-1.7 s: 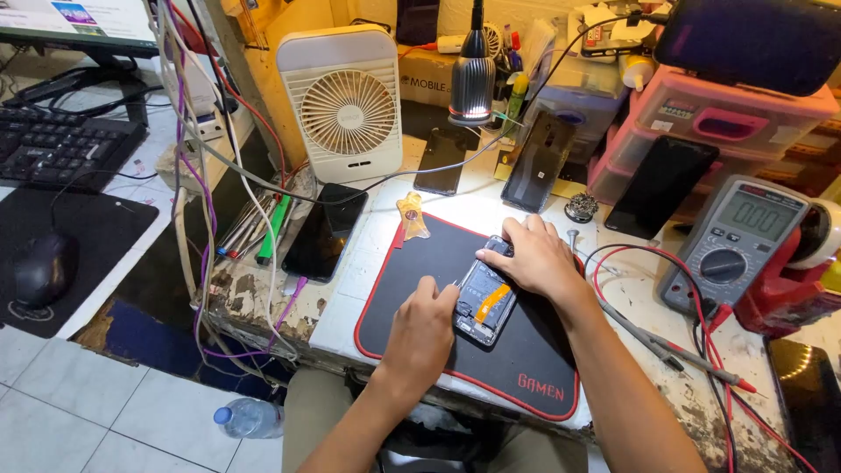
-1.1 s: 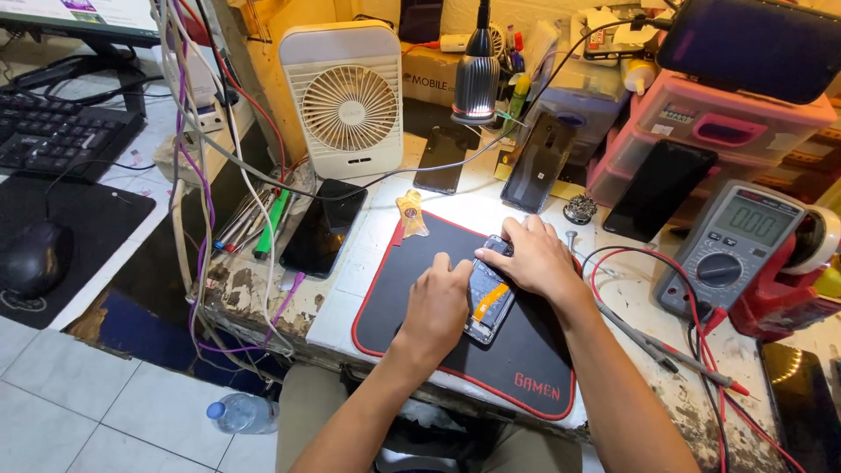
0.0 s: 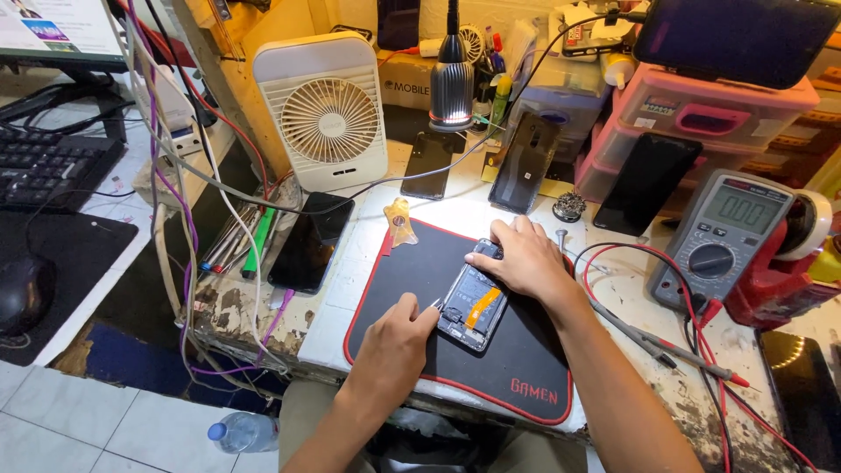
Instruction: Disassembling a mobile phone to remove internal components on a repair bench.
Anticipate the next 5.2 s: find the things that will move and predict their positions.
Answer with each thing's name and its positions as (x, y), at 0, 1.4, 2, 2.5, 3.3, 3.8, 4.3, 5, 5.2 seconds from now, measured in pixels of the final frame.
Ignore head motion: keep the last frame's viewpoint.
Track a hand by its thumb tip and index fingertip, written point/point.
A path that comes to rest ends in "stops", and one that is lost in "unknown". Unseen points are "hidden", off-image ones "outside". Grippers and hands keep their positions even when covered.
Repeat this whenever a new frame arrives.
metal tweezers: (438, 305) (428, 314) (442, 294) (445, 289) (438, 298) (435, 311) (435, 307) (438, 305) hidden
left hand: (427, 325)/(422, 335) (390, 331)/(403, 346) (421, 306)/(424, 320) (429, 300)/(434, 312) (421, 308)/(427, 323) (401, 327)/(409, 339) (414, 326)/(426, 339) (433, 319)/(426, 333) (443, 285)/(445, 293)

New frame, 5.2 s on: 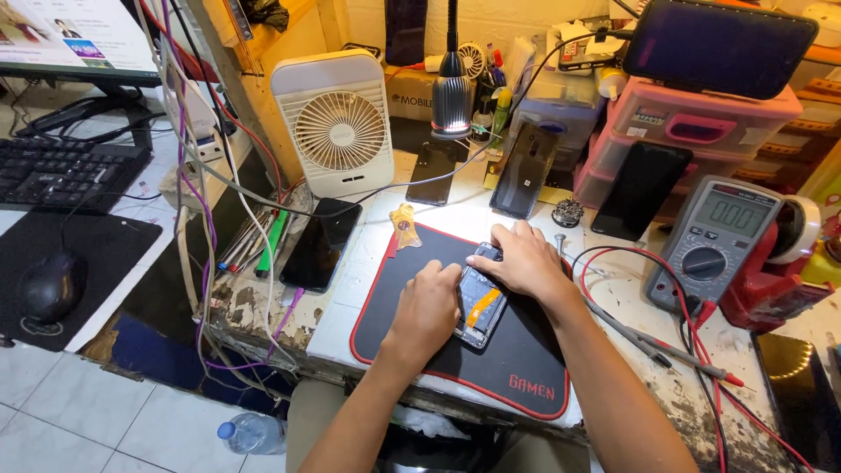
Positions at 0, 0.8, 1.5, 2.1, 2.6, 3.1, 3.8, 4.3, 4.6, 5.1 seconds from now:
metal tweezers: hidden hidden (443, 301) (443, 297) (441, 294) (442, 292) (440, 299) (434, 315) hidden hidden
left hand: (446, 286)/(447, 293) (442, 312)/(440, 319) (427, 319)/(439, 325) (422, 303)/(430, 317) (426, 299)/(432, 310) (429, 300)/(434, 313) (428, 306)/(433, 319) (418, 320)/(407, 342) (443, 274)/(450, 286) (445, 277)/(456, 285)

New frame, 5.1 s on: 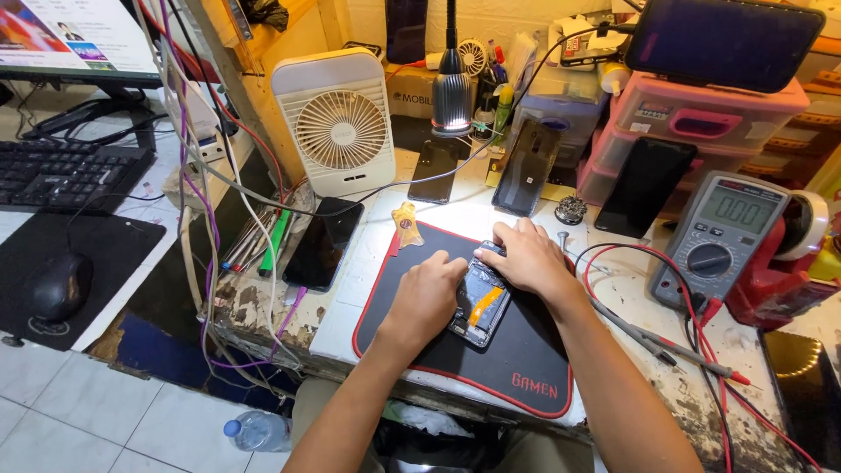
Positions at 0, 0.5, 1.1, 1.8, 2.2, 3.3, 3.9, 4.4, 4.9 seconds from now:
metal tweezers: hidden hidden hidden hidden hidden (460, 273) (450, 291) (442, 308) hidden
left hand: (447, 274)/(459, 282) (452, 271)/(461, 280) (456, 266)/(462, 274) (458, 259)/(469, 266) (458, 260)/(468, 266) (446, 279)/(455, 285) (466, 247)/(475, 255) (434, 315)/(425, 334) (452, 262)/(467, 269)
right hand: (478, 253)/(497, 251) (478, 253)/(496, 251) (479, 248)/(496, 250) (487, 244)/(497, 250) stops

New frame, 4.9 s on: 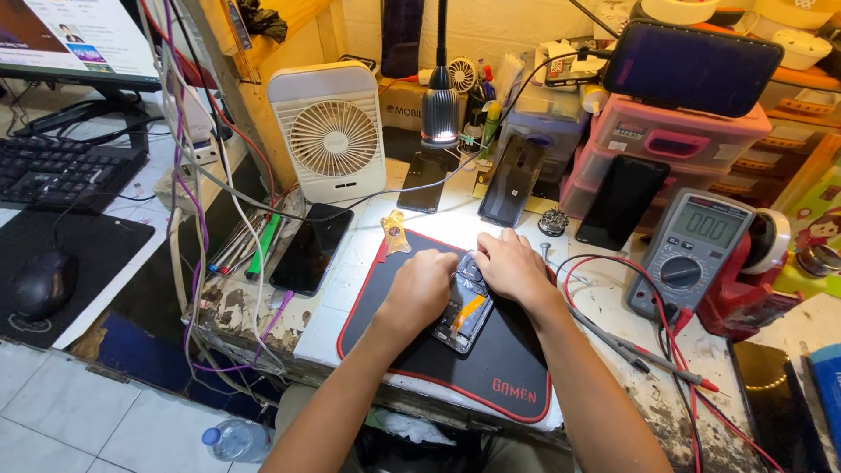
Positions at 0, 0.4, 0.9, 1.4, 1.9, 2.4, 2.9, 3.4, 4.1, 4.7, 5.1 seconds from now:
opened smartphone with orange flex cable: (465, 302) (463, 305) (463, 305) (466, 305) (464, 307) (464, 305) (474, 309) (488, 307) stops
metal tweezers: hidden hidden hidden hidden (445, 258) (441, 244) (415, 215) (430, 249) (433, 273) (432, 274) (430, 261)
left hand: (439, 270)/(454, 278) (417, 311)/(427, 319) (418, 313)/(424, 321) (453, 263)/(459, 268) (446, 278)/(450, 273) (446, 251)/(439, 258) (412, 223)/(419, 214) (438, 252)/(444, 251) (440, 278)/(442, 273) (436, 279)/(437, 278) (439, 264)/(436, 264)
right hand: (475, 252)/(483, 260) (475, 253)/(482, 260) (474, 253)/(482, 261) (474, 252)/(482, 260) (476, 253)/(484, 260) (473, 249)/(481, 258) (457, 318)/(462, 257) (476, 316)/(468, 254) stops

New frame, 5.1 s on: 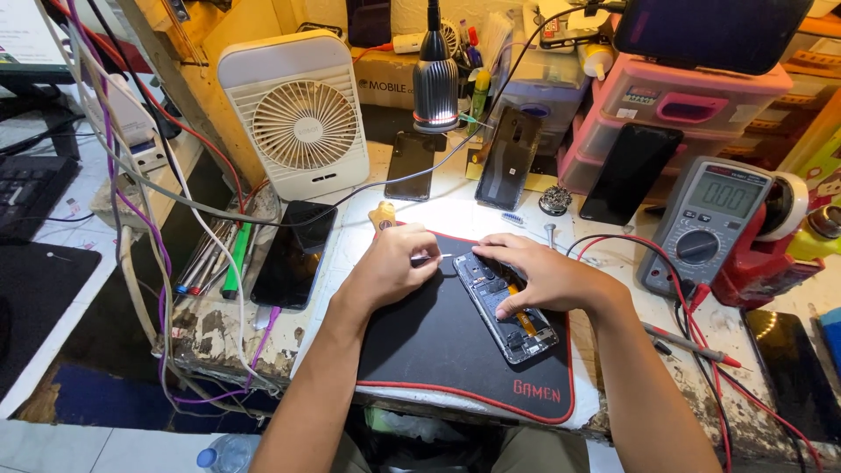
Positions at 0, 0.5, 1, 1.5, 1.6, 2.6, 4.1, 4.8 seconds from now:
opened smartphone with orange flex cable: (503, 305) (502, 310) (508, 325) (501, 303) stops
metal tweezers: (431, 259) (423, 258) (416, 251) (436, 261) (437, 262) (442, 262) (450, 265) (453, 262)
left hand: (442, 261)/(438, 262) (447, 259)/(447, 262) (431, 247)/(438, 248) (440, 266)/(435, 265) (443, 266)/(437, 264) (441, 264)/(432, 265) (447, 267)/(439, 267) (452, 267)/(442, 267)
right hand: (492, 315)/(477, 250) (464, 256)/(466, 260) (441, 292)/(463, 301) (470, 288)/(494, 245) (471, 289)/(494, 245) (475, 290)/(494, 250) stops

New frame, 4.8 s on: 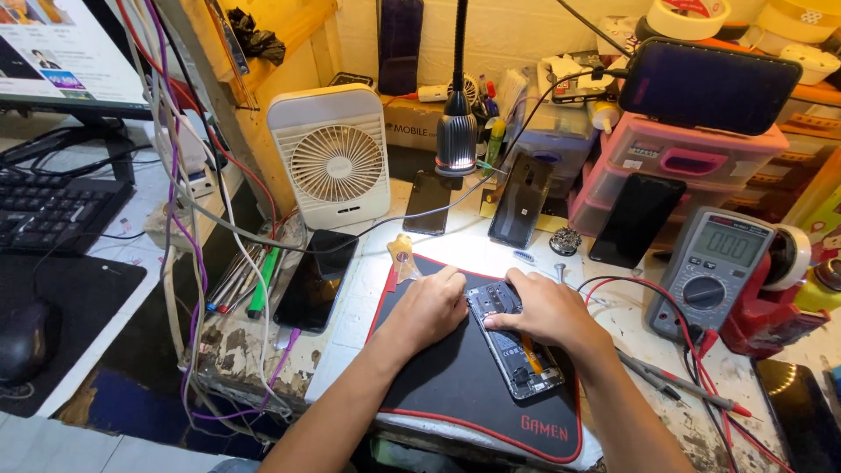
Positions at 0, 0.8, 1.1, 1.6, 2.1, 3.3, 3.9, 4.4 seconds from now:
metal tweezers: (464, 294) (464, 302) (460, 306) (459, 307) (456, 287) (449, 276) hidden hidden
left hand: (463, 300)/(454, 299) (465, 305)/(454, 307) (466, 309)/(452, 307) (466, 310)/(452, 309) (454, 288)/(449, 291) (467, 291)/(440, 281) (459, 275)/(435, 266) (460, 276)/(440, 273)

